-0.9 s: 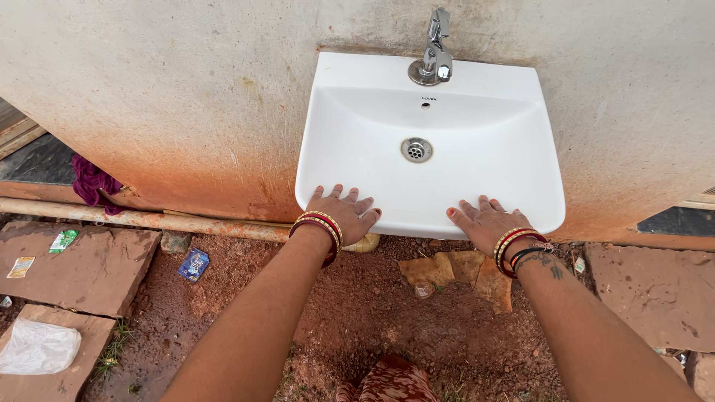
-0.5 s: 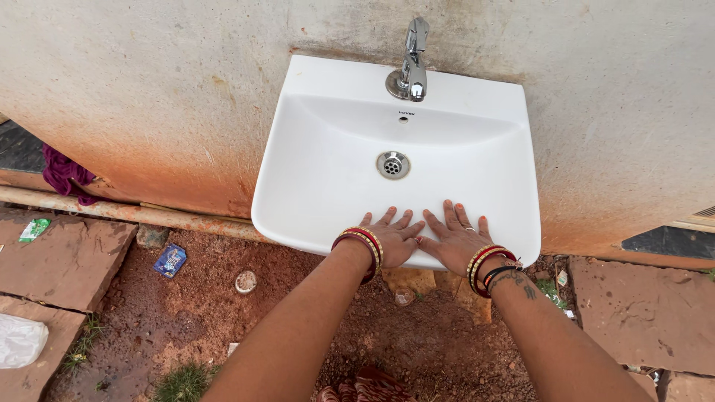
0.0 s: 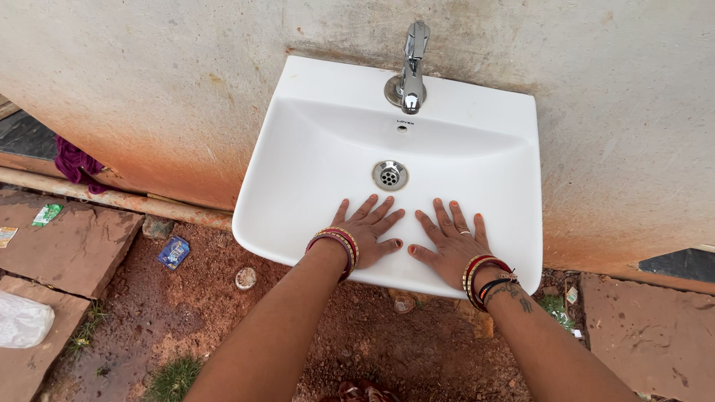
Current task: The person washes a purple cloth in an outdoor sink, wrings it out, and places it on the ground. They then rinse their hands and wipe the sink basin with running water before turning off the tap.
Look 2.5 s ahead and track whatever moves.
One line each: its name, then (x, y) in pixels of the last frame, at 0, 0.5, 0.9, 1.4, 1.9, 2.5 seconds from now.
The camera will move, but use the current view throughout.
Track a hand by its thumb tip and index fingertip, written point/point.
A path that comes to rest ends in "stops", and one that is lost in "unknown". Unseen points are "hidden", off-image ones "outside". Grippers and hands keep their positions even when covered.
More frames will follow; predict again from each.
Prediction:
chrome tap handle: (417, 40) (417, 40) (417, 40) (417, 40) (428, 34) (441, 27)
left hand: (402, 243)/(403, 211) (320, 201)/(293, 154) (398, 150)/(389, 98) (358, 92)/(326, 78) (439, 61)/(443, 12) (475, 46)/(437, 32)
right hand: (411, 247)/(420, 213) (421, 240)/(441, 208) (424, 238)/(447, 204) (424, 240)/(447, 208) (433, 242)/(445, 216) (435, 241)/(446, 218)

